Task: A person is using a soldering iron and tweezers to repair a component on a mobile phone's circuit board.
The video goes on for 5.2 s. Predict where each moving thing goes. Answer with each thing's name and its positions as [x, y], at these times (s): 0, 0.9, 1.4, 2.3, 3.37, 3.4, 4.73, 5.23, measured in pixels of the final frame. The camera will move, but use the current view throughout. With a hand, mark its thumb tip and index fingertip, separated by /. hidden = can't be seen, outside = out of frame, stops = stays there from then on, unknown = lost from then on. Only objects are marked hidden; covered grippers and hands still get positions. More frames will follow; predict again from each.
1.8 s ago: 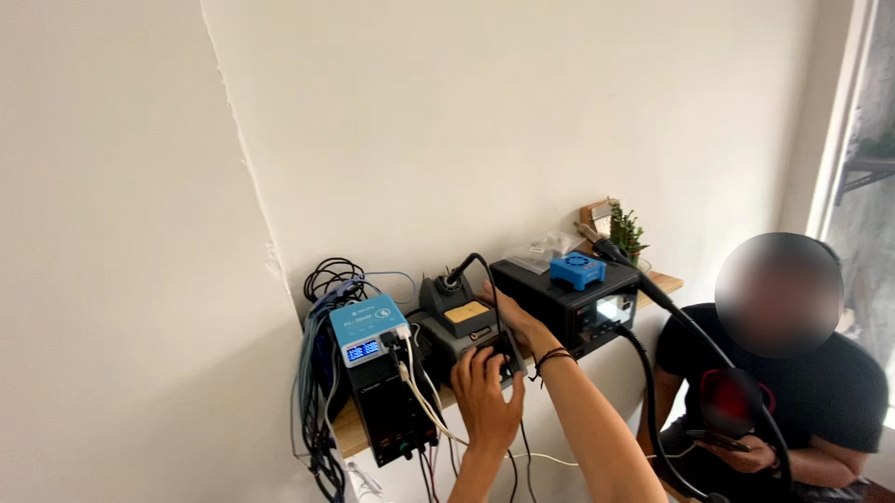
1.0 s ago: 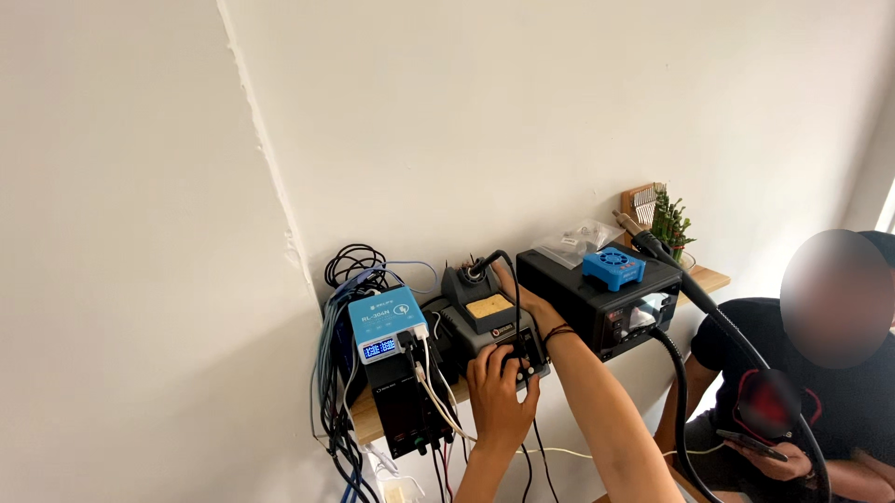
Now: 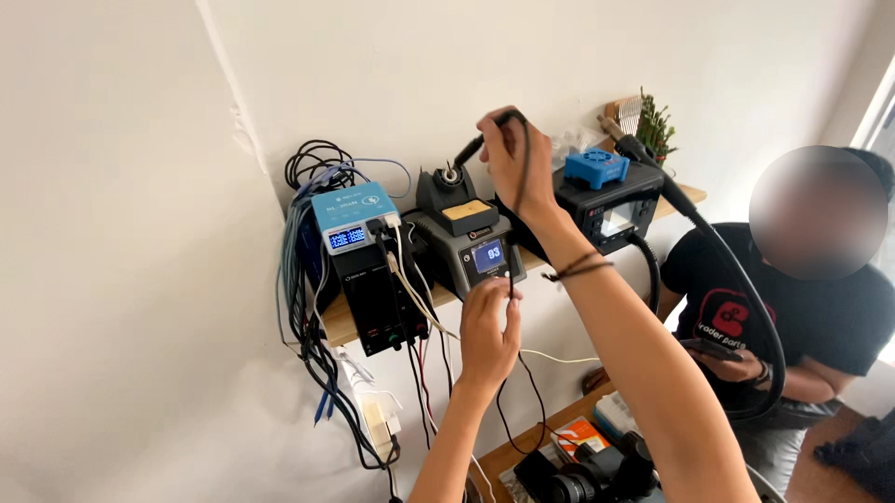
black soldering iron: [478, 141] [479, 445] outside outside outside outside outside outside
left hand: [515, 298]/[519, 299] outside outside outside outside outside outside outside
right hand: [488, 124]/[477, 132] outside/[460, 497] outside outside outside outside outside outside

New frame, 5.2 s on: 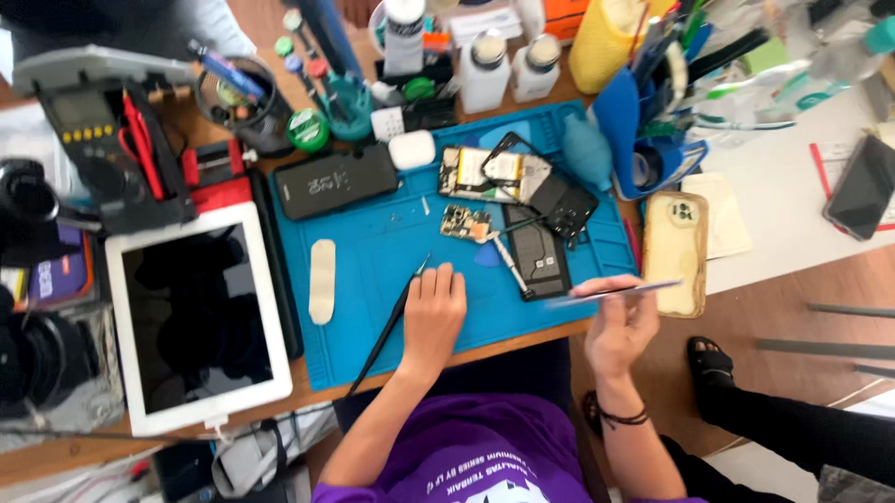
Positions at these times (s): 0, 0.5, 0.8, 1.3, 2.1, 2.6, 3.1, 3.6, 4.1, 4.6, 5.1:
silver tweezers: [615, 292] outside outside outside outside [536, 262] [392, 332] [395, 346] [399, 341] [400, 335] [403, 335]
silver tweezers: hidden hidden hidden hidden outside [608, 290] [537, 281] [514, 317] [507, 320] stops
left hand: [455, 276]/[451, 287] [472, 289]/[467, 289] [469, 291]/[467, 289] unknown
right hand: [619, 285]/[616, 284] [669, 12]/[678, 10] outside/[693, 14] outside/[695, 10] outside [576, 240]/[574, 249] [518, 276]/[495, 299] [495, 321]/[493, 309] [489, 321]/[487, 313] stops

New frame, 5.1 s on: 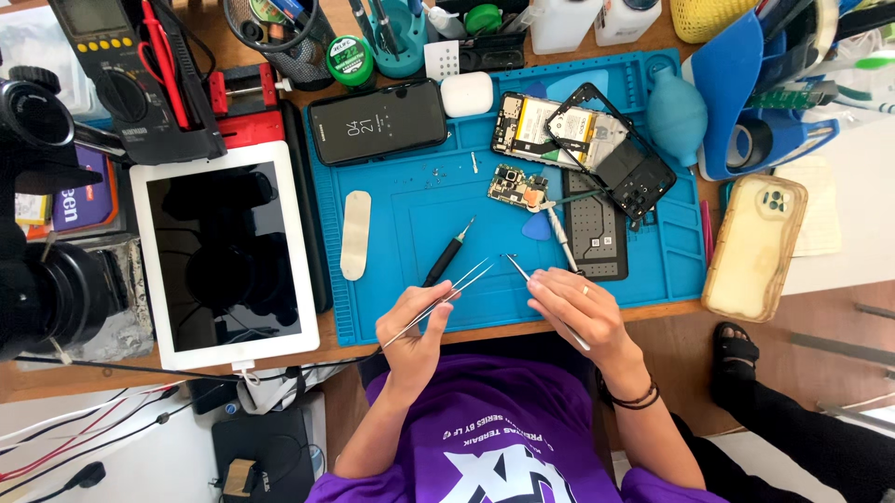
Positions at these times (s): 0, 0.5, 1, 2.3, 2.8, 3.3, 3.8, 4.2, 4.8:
silver tweezers: [436, 302] [402, 293] [397, 283] [394, 283] [391, 285] [404, 305] [407, 308] [409, 302] [426, 305]
silver tweezers: [548, 300] [515, 320] [491, 327] [482, 336] [488, 332] [548, 270] [506, 301] [522, 239] [527, 243]
tiny dark phone component with wires: [503, 257] [481, 281] [468, 295] [462, 299] [464, 294] [474, 288] [478, 283] [475, 282] [487, 279]
left hand: [449, 301]/[449, 281] [402, 287]/[419, 283] [409, 274]/[425, 280] [409, 276]/[421, 277] [404, 274]/[411, 274] [415, 291]/[416, 296] [413, 294]/[416, 300] [418, 289]/[421, 293] [435, 294]/[437, 289]
right hand: [529, 297]/[527, 290] [525, 331]/[515, 330] [512, 341]/[498, 333] [505, 344]/[492, 340] [508, 340]/[499, 337] [534, 262]/[534, 276] [471, 289]/[474, 292] [535, 256]/[526, 248] [522, 241]/[524, 237]

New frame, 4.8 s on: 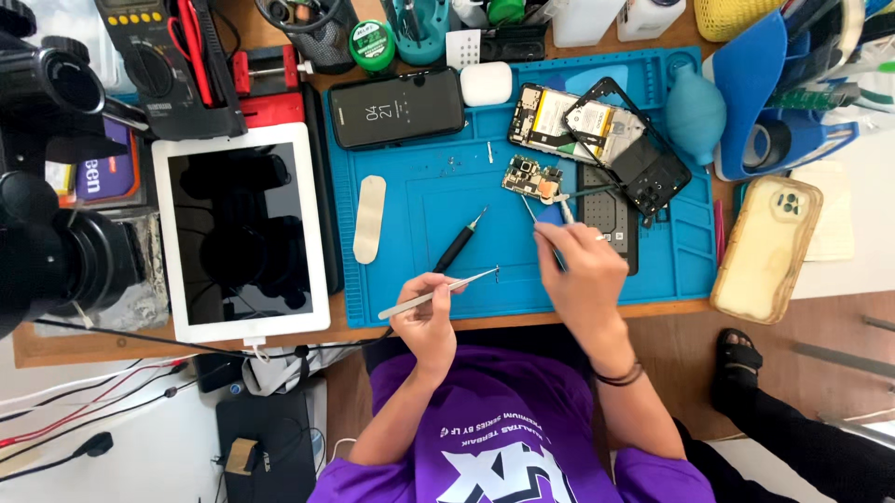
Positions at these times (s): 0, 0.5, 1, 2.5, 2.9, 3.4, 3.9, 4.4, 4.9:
right hand: [534, 233]/[536, 229] [515, 273]/[505, 269] [515, 275]/[505, 272] [500, 276]/[497, 274] [506, 272]/[499, 270] [551, 240]/[544, 233] [531, 173]/[500, 163] stops

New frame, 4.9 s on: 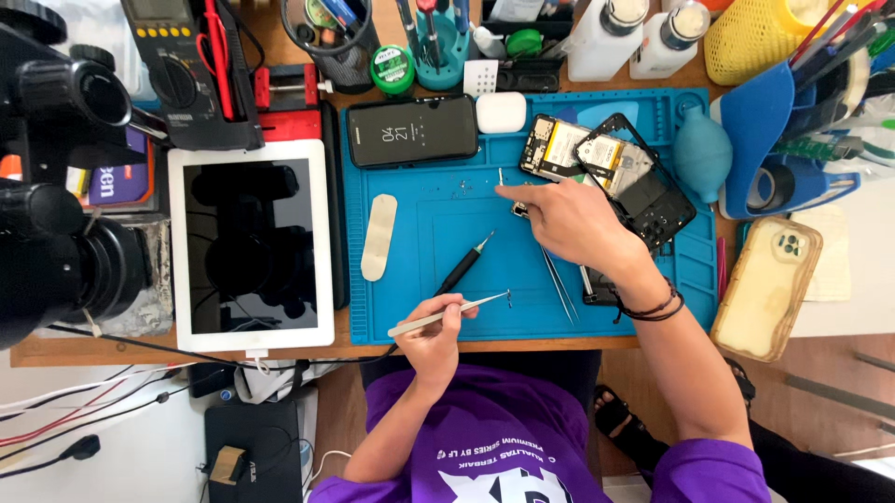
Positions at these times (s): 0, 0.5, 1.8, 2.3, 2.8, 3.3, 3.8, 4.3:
right hand: [536, 201]/[504, 193] [528, 203]/[495, 185] [564, 215]/[548, 210] [548, 252]/[538, 255] [516, 307]/[511, 299] [506, 299]/[501, 306] [505, 297]/[502, 305] [527, 289]/[520, 288]

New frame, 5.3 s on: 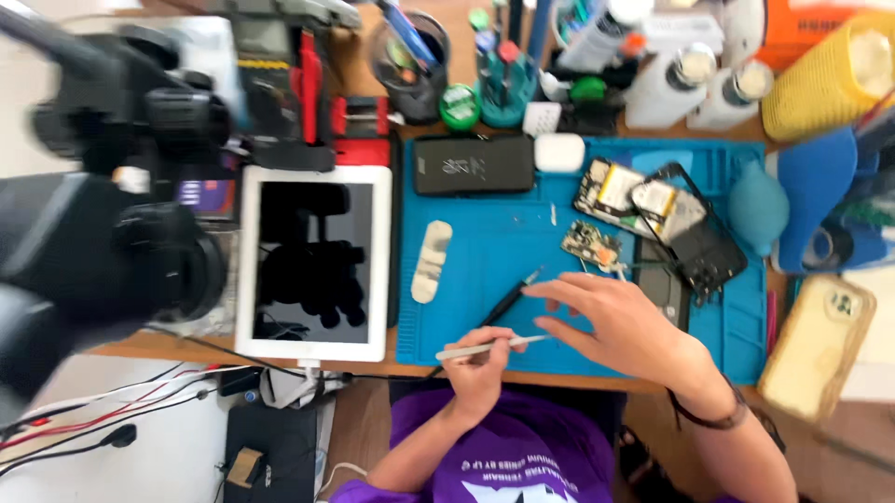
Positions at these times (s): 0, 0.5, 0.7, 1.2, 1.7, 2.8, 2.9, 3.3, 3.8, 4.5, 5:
small green jar: [460, 108] [460, 108] [460, 108] [451, 107] [451, 108] [511, 179] [511, 179] [487, 217] [508, 185] [456, 101] [457, 108]
right hand: [539, 325]/[523, 296] [478, 193]/[460, 168] [441, 217]/[427, 190] [442, 127]/[457, 93] [451, 120]/[458, 105] [522, 155]/[500, 137] [494, 175]/[488, 155] [492, 190]/[441, 196] [510, 160]/[490, 166] [433, 123]/[459, 70] [437, 128]/[452, 80]

